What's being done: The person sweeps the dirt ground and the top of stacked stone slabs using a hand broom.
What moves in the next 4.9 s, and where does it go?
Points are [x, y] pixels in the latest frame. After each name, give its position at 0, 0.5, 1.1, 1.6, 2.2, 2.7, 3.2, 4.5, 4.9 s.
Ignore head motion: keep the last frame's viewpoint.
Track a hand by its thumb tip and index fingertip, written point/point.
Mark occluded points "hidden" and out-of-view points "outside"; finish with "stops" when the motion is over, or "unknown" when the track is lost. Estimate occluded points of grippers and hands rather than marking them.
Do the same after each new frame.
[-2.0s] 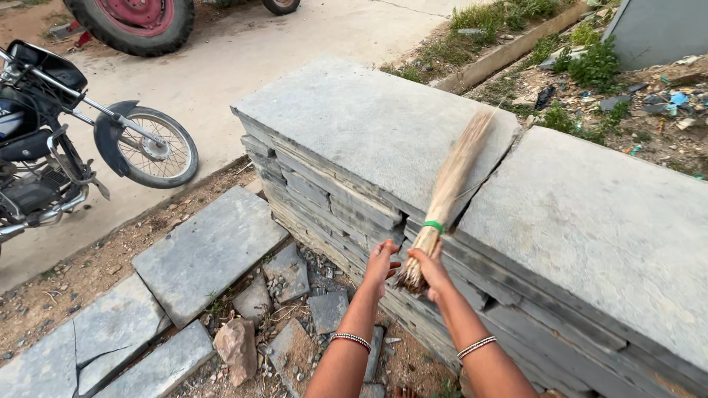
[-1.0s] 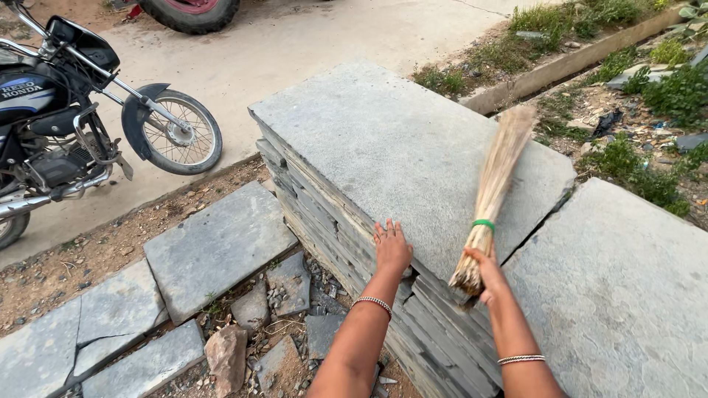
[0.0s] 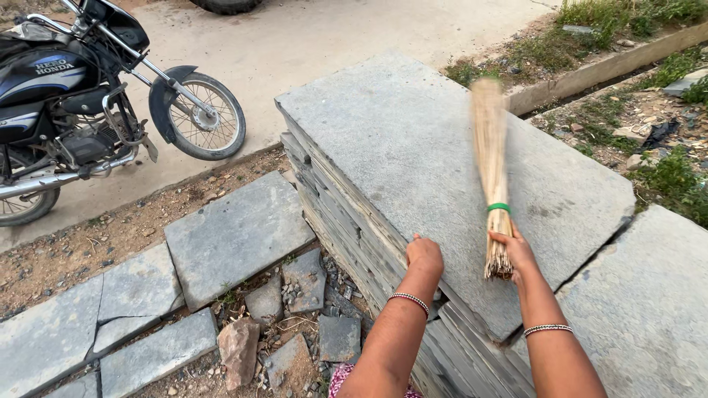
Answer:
straw hand broom with green band: [493, 179] [388, 154] [411, 132] [383, 116] [360, 149] [490, 230] outside outside outside
left hand: [437, 267]/[430, 253] [382, 213]/[379, 198] [383, 216]/[374, 199] [381, 210]/[381, 208] [389, 209]/[378, 193] [488, 294]/[483, 267] outside outside outside
right hand: [489, 236]/[502, 218] [400, 213]/[417, 197] [416, 183]/[430, 171] [384, 164]/[401, 150] [390, 211]/[398, 187] [499, 330]/[522, 306] outside outside outside

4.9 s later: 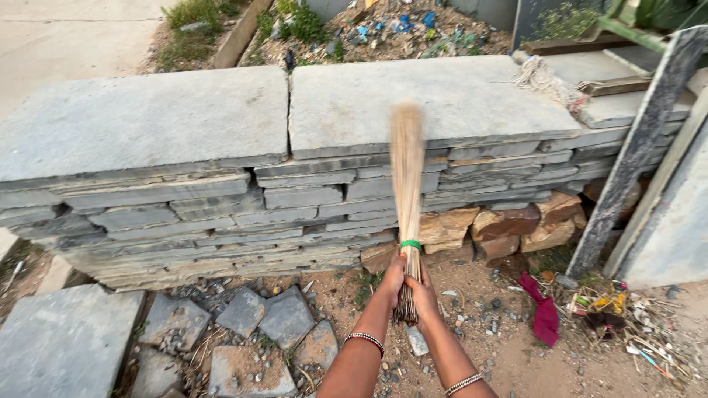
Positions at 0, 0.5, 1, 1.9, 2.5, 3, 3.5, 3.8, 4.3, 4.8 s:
straw hand broom with green band: [408, 210] [472, 256] [505, 274] [406, 311] [548, 294] [503, 291] [523, 283] [594, 298] [459, 303] [547, 291]
left hand: [405, 255]/[408, 249] [467, 293]/[463, 286] [515, 317]/[500, 305] [443, 363]/[419, 344] [548, 331]/[542, 318] [527, 328]/[506, 308] [545, 321]/[528, 305] [578, 336]/[563, 318] [505, 336]/[465, 327] [558, 332]/[525, 304]
right hand: [409, 279]/[419, 259] [471, 315]/[478, 300] [510, 344]/[520, 319] [450, 393]/[451, 349] [558, 372]/[558, 342] [556, 370]/[544, 340] [563, 356]/[544, 336] [579, 363]/[579, 335] [545, 371]/[519, 337] [579, 369]/[566, 338]

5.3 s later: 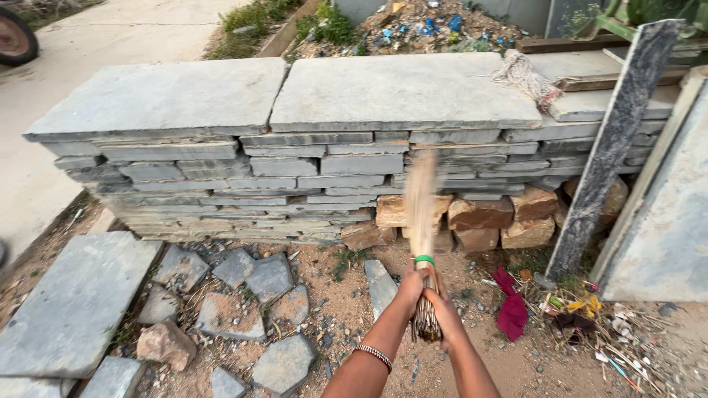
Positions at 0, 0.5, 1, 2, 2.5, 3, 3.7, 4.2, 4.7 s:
straw hand broom with green band: [423, 238] [279, 294] outside outside outside outside outside outside outside
left hand: [427, 273]/[412, 256] [301, 316]/[294, 308] outside outside outside outside outside outside outside
right hand: [426, 292]/[437, 272] [303, 344]/[311, 315] outside outside outside outside outside outside outside

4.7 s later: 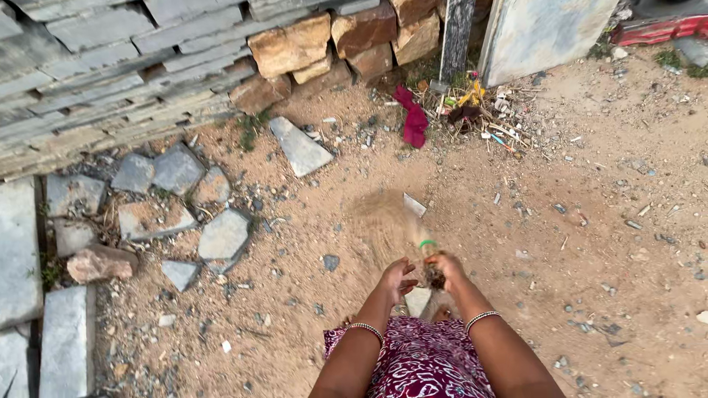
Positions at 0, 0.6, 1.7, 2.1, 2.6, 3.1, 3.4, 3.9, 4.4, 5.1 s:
straw hand broom with green band: [415, 232] [572, 294] [626, 313] [555, 238] [625, 251] [583, 221] [577, 198] [703, 278] [636, 211] outside
left hand: [404, 262]/[407, 262] [504, 305]/[505, 303] [556, 277]/[552, 279] [541, 259]/[539, 260] [578, 273]/[574, 275] [561, 242]/[550, 241] [565, 240]/[560, 243] [650, 263]/[643, 265] [617, 247]/[602, 245] outside/[707, 325]
right hand: [424, 261]/[426, 255] [534, 309]/[545, 311] [591, 322]/[606, 329] [542, 268]/[550, 268] [598, 283]/[617, 285] [567, 250]/[582, 246] [582, 244]/[588, 238] [672, 293]/[689, 304] [636, 248]/[637, 244] outside

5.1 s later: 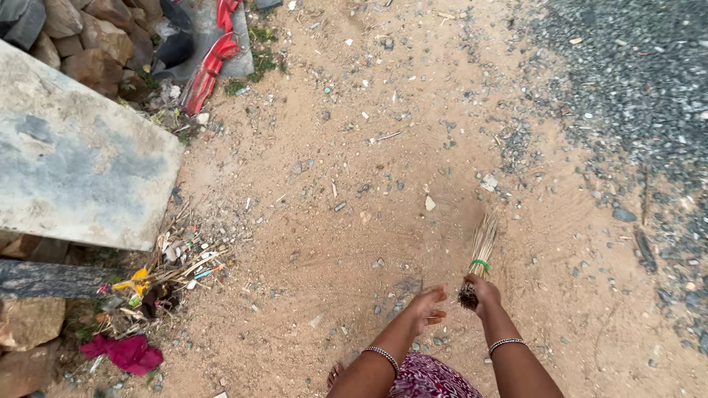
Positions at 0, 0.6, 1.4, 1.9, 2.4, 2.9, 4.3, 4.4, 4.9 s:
straw hand broom with green band: [482, 253] [352, 254] [406, 228] [400, 211] [504, 231] [377, 210] [416, 173] [451, 169] [454, 168]
left hand: [440, 291]/[441, 288] [371, 286]/[376, 285] [394, 272]/[402, 276] [410, 248]/[413, 253] [421, 248]/[424, 250] [390, 236]/[394, 239] [411, 274]/[406, 262] [406, 300]/[407, 286] [407, 200]/[408, 198]
right hand: [461, 273]/[461, 279] [378, 285]/[383, 277] [399, 268]/[406, 274] [412, 255]/[420, 247] [483, 252]/[485, 259] [400, 244]/[404, 234] [430, 219]/[441, 206] [452, 216]/[469, 208] [441, 200]/[447, 210]

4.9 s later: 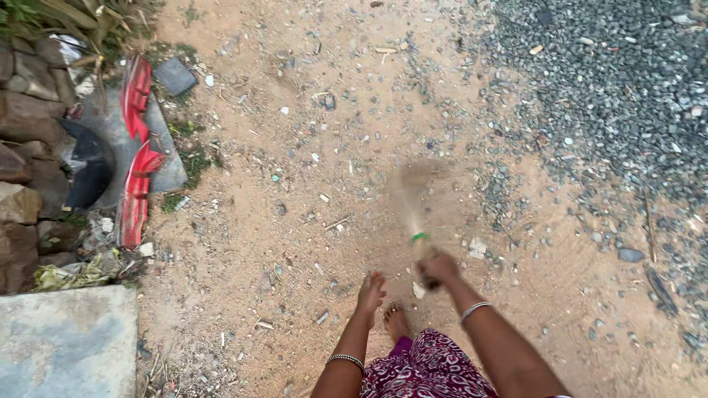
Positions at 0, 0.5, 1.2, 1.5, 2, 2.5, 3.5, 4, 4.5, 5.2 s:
straw hand broom with green band: [415, 223] [377, 224] [405, 219] [328, 264] [414, 202] [455, 197] [450, 186] [321, 227] [457, 184] [314, 222]
left hand: [385, 284]/[385, 276] [392, 265]/[392, 263] [406, 258]/[406, 256] [351, 268]/[348, 274] [406, 227]/[408, 228] [396, 246]/[387, 243] [386, 231]/[388, 228] [340, 243]/[346, 245] [390, 222]/[392, 222] [337, 237]/[334, 239]
right hand: [417, 265]/[427, 268] [399, 268]/[409, 250] [413, 255]/[419, 249] [368, 290]/[369, 280] [416, 250]/[424, 236] [435, 235]/[451, 228] [433, 224]/[443, 216] [351, 260]/[351, 239] [439, 225]/[454, 213] [346, 250]/[345, 230]

